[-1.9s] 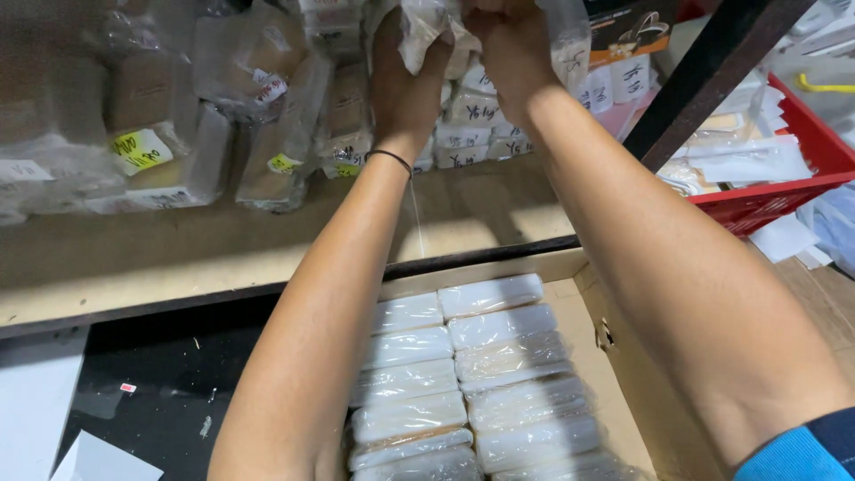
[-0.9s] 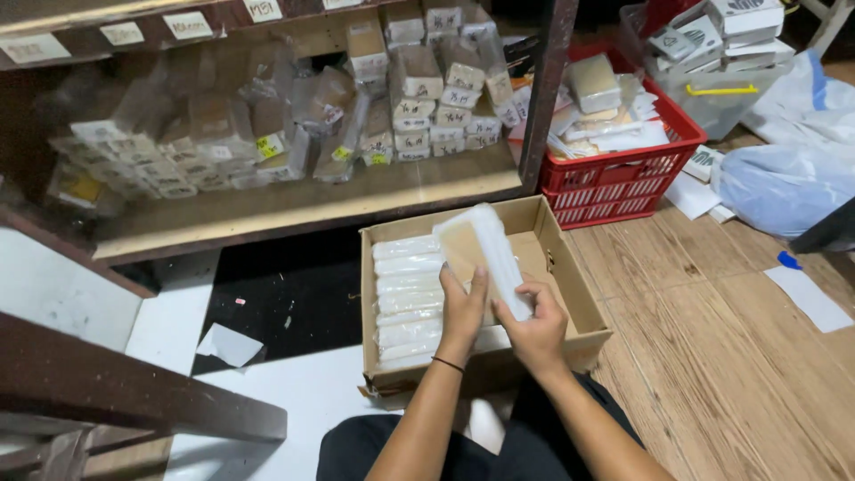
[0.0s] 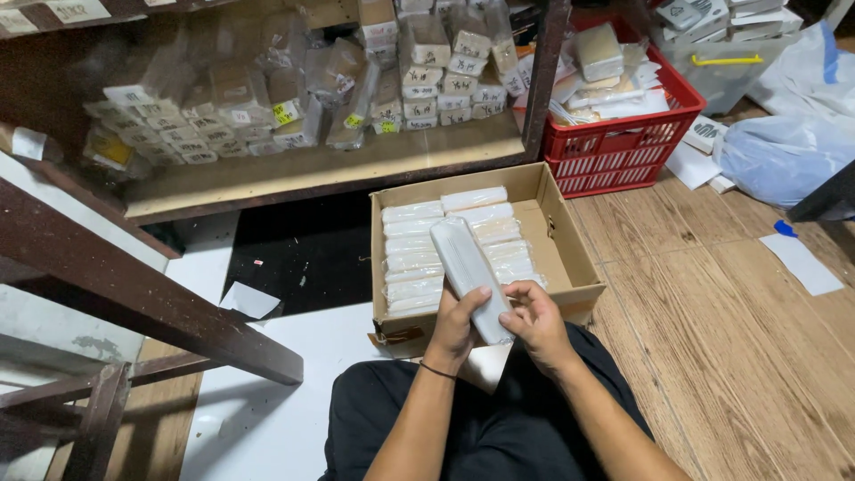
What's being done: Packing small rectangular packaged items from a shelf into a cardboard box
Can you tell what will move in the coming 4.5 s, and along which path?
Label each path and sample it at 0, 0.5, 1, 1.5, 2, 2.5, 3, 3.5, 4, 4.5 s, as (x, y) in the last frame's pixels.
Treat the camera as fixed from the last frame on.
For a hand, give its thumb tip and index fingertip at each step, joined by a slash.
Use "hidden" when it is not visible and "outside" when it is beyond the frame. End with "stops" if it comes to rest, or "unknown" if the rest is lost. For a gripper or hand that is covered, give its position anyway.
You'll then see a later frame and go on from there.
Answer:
plastic-wrapped white and tan pack: (472, 281) (473, 277) (473, 279) (475, 278) (503, 249) (555, 236) (555, 253) (548, 259) stops
left hand: (496, 291)/(471, 264) (509, 294)/(482, 267) (509, 285)/(480, 267) (510, 284)/(480, 267) (523, 249)/(494, 240) (584, 232)/(533, 221) (564, 264)/(540, 235) (554, 281)/(550, 267) (557, 275)/(546, 275) (499, 278)/(498, 264)
right hand: (498, 318)/(505, 292) (497, 319)/(510, 292) (502, 318)/(511, 291) (500, 317)/(510, 291) (526, 286)/(537, 250) (566, 267)/(578, 242) (564, 272)/(571, 265) (567, 282)/(564, 276) (569, 284)/(560, 284) (569, 267)/(567, 266)

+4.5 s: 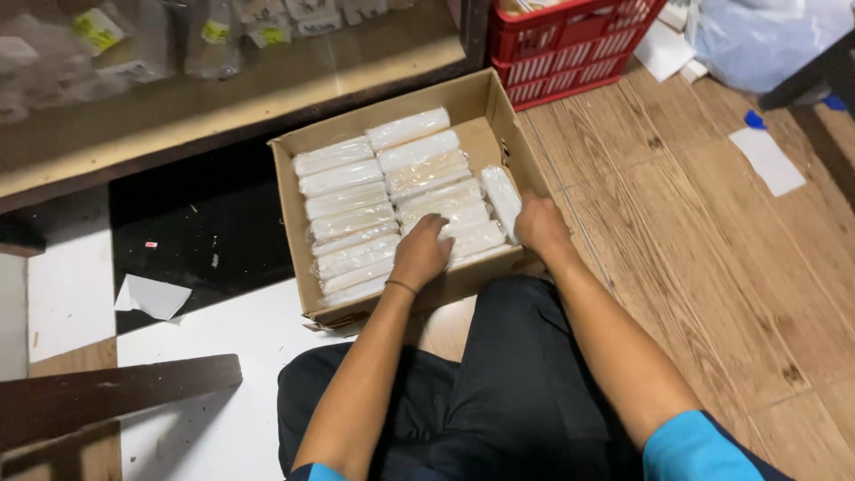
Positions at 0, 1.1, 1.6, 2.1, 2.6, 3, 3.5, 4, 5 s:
plastic-wrapped white and tan pack: (502, 200) (505, 199) (501, 193) (503, 195) (514, 217) stops
plastic-wrapped white and tan pack with label: outside outside outside outside outside outside outside (414, 57) (462, 218)
left hand: (449, 242)/(446, 222) (348, 260)/(346, 256) (351, 258)/(348, 250) (357, 261)/(352, 254) (389, 7)/outside outside outside (412, 100)/(394, 104) (437, 318)/(434, 261)
right hand: (529, 213)/(527, 209) (513, 216)/(515, 210) (511, 209)/(515, 203) (510, 212)/(514, 203) (414, 19)/(418, 10) outside outside (418, 148)/(421, 140) (499, 293)/(532, 264)

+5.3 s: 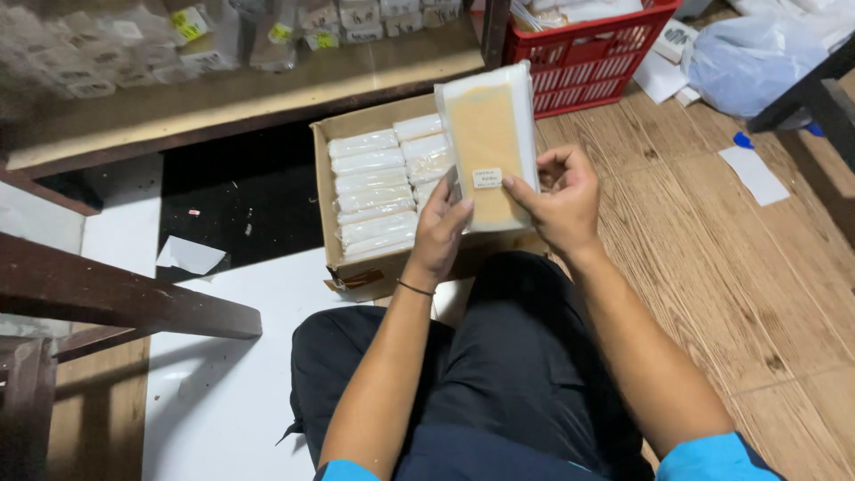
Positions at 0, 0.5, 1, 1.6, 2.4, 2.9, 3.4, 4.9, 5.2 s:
plastic-wrapped white and tan pack with label: (489, 150) (545, 152) (526, 176) (517, 177) (517, 186) (510, 186) (506, 185) (505, 179) (501, 176)
left hand: (466, 203)/(459, 164) (510, 204)/(517, 188) (491, 201)/(497, 184) (496, 198)/(493, 184) (529, 170)/(494, 142) (524, 171)/(496, 144) (522, 172)/(492, 143) (523, 174)/(496, 142) (520, 174)/(488, 142)
right hand: (512, 180)/(548, 162) (548, 169)/(572, 158) (530, 186)/(551, 176) (512, 196)/(527, 183) (512, 145)/(506, 138) (517, 151)/(510, 145) (520, 148)/(518, 150) (505, 144)/(503, 132) (516, 137)/(505, 133)

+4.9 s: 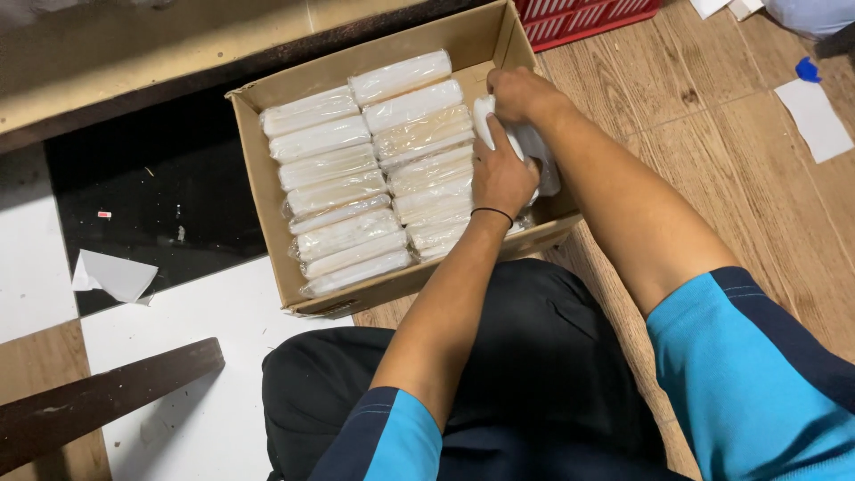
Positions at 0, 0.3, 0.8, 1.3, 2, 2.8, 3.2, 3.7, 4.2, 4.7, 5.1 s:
plastic-wrapped white and tan pack with label: (500, 150) (494, 145) (501, 154) (508, 175) (509, 173) (505, 167) (500, 160) stops
left hand: (526, 161)/(488, 117) (522, 159)/(476, 115) (522, 166)/(488, 125) (502, 145)/(483, 107) (508, 165)/(485, 126) (511, 176)/(494, 155) (444, 215)/(422, 185) (374, 249)/(362, 244) (373, 256)/(365, 253) (372, 260)/(366, 255) (371, 266)/(364, 259)
right hand: (500, 114)/(495, 94) (515, 103)/(498, 94) (524, 124)/(506, 113) (486, 119)/(487, 111) (502, 116)/(488, 102) (503, 126)/(490, 110) (481, 192)/(472, 177) (446, 233)/(454, 217) (450, 234)/(457, 219) stops

